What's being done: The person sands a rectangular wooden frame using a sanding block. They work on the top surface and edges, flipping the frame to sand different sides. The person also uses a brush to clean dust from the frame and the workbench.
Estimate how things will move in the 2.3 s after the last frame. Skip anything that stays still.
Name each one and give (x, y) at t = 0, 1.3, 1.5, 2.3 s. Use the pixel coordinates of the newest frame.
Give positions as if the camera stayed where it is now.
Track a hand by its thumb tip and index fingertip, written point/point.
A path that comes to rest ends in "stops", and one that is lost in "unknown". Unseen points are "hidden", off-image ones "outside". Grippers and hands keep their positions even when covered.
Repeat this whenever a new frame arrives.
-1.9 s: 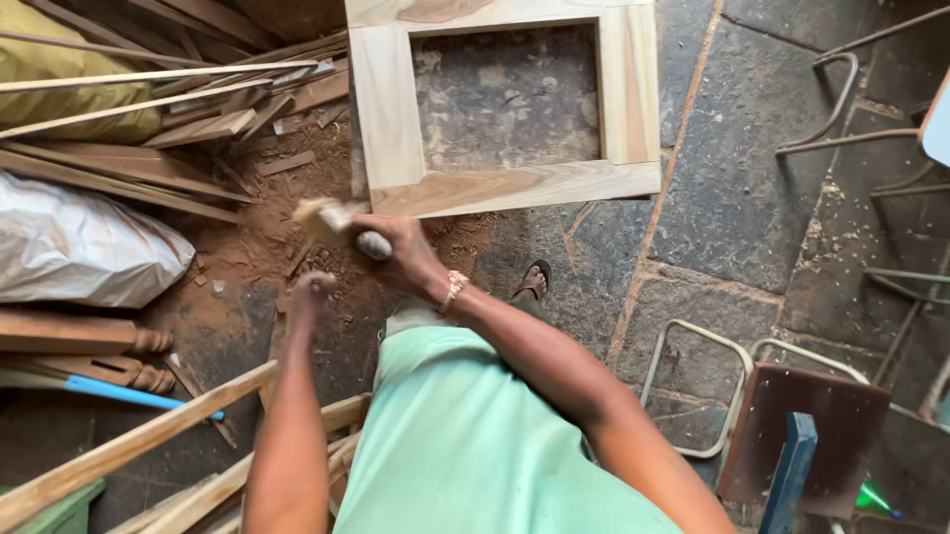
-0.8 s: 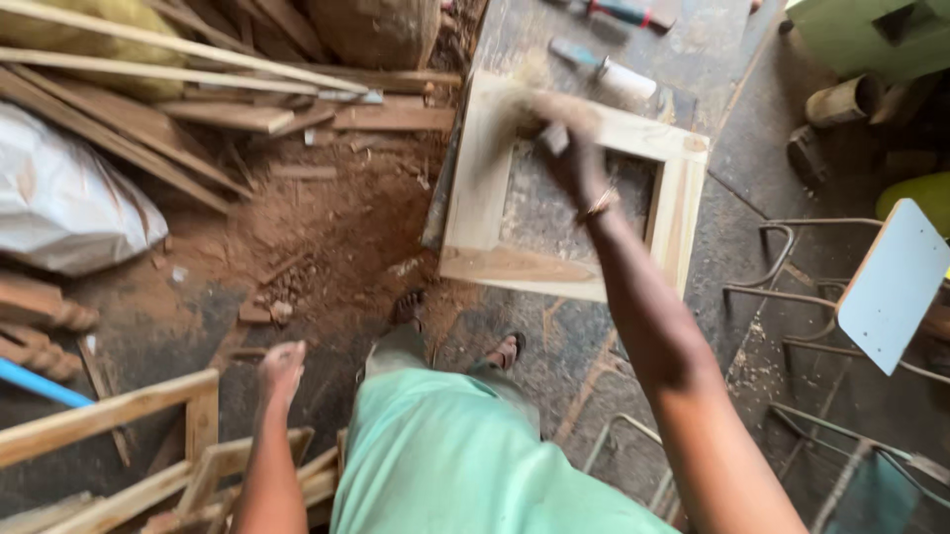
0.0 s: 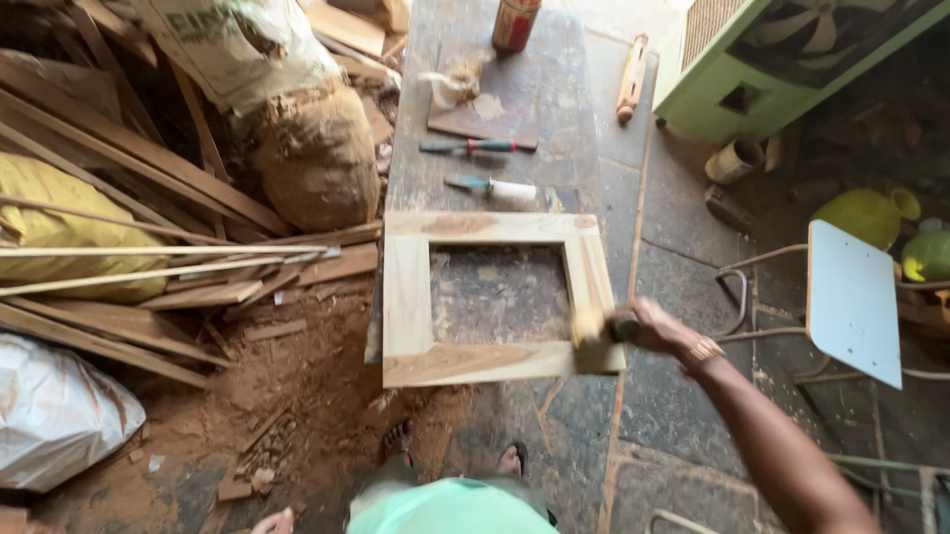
wide paint brush: (603, 331) (621, 329) (438, 360) (648, 528)
left hand: (314, 467)/(302, 486) outside (330, 518)/(320, 524) (480, 372)/(504, 353)
right hand: (613, 313)/(606, 325) (614, 299)/(616, 317) (471, 371)/(471, 365) (644, 533)/(658, 533)

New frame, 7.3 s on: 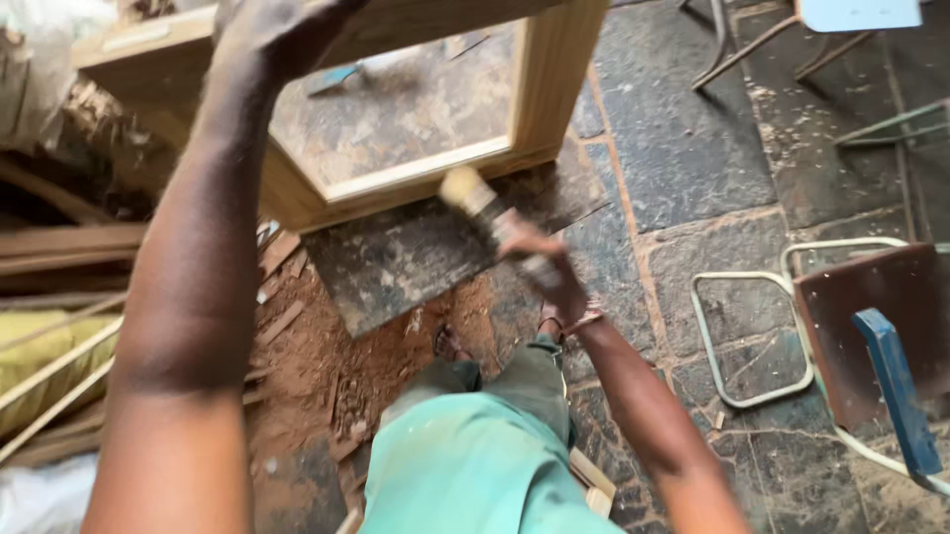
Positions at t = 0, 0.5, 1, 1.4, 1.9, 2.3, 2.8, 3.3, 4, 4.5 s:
rectangular wooden frame: hidden hidden (426, 70) (423, 94) (418, 90) (412, 89) (454, 129) (535, 194) (443, 162) (421, 187)
wide paint brush: (493, 218) (420, 233) (364, 213) (368, 269) (355, 269) (808, 124) (728, 265) (696, 216) (712, 161) outside
right hand: (526, 252)/(511, 245) (417, 251)/(413, 245) (371, 261)/(361, 250) (346, 325)/(329, 313) (331, 297)/(287, 305) (795, 150)/(800, 159) (729, 274)/(739, 267) (717, 230)/(718, 217) (742, 176)/(736, 165) outside

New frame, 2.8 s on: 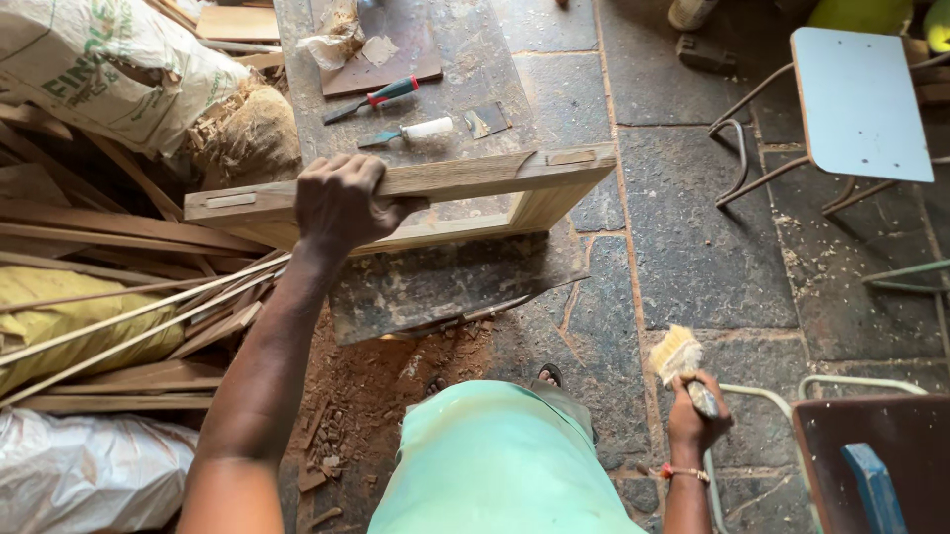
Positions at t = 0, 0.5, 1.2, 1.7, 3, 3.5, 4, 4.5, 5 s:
rectangular wooden frame: (416, 205) (482, 265) (437, 233) (421, 254) hidden hidden hidden hidden (432, 235)
wide paint brush: (684, 371) (667, 321) (685, 274) (498, 54) hidden hidden hidden hidden (440, 4)
left hand: (425, 200)/(378, 179) (490, 344)/(464, 313) (444, 324)/(435, 281) (440, 348)/(423, 309) outside outside outside outside (610, 42)/(611, 69)
right hand: (680, 378)/(689, 372) (676, 335)/(677, 323) (701, 291)/(695, 280) (536, 57)/(516, 37) outside outside outside outside outside

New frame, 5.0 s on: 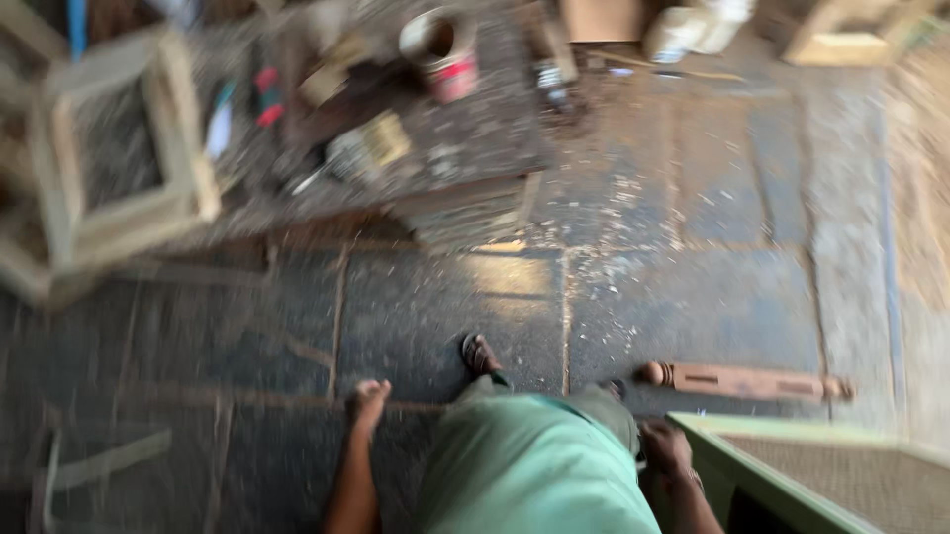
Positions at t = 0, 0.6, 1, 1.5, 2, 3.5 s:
small dark sanding block: (226, 191) (226, 191) (226, 191) (226, 191) (226, 191) (333, 79)
left hand: (390, 375)/(374, 378) (351, 435)/(355, 450) (243, 362)/(244, 370) (177, 216)/(180, 214) (178, 203)/(181, 200) (193, 244)/(180, 200)
right hand: (635, 418)/(638, 420) (368, 221)/(365, 219) (267, 222)/(283, 211) (265, 229)/(303, 213) (288, 215)/(306, 212) (358, 105)/(361, 108)

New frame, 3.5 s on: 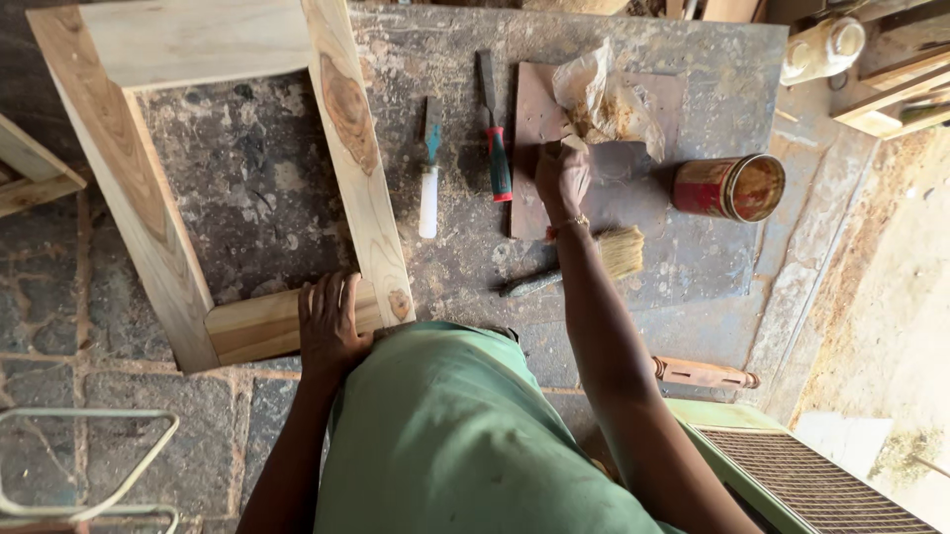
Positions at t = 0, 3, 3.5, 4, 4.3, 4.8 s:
small dark sanding block: (570, 145) (367, 329) (394, 315) (377, 296) (385, 273) (371, 312)
right hand: (557, 155)/(553, 153) (404, 290)/(377, 300) (420, 285)/(393, 302) (406, 260)/(383, 279) (418, 242)/(392, 260) (410, 278)/(391, 282)

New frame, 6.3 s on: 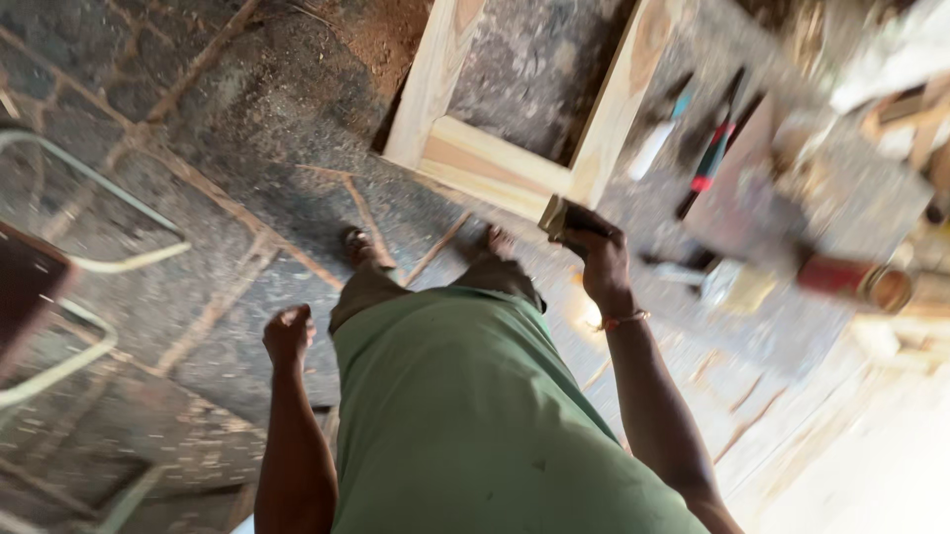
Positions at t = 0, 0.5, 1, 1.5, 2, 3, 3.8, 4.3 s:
small dark sanding block: (561, 221) (504, 223) (461, 199) (387, 167) (397, 179) (400, 142) (393, 158) (423, 195)
left hand: (308, 305)/(304, 306) (210, 138)/(207, 146) (346, 42)/(341, 41) outside outside outside outside outside
right hand: (573, 234)/(564, 209) (509, 232)/(514, 205) (459, 211)/(474, 191) (394, 172)/(406, 155) (387, 196)/(405, 174) (403, 158)/(418, 146) (397, 175)/(406, 157) (418, 204)/(428, 184)

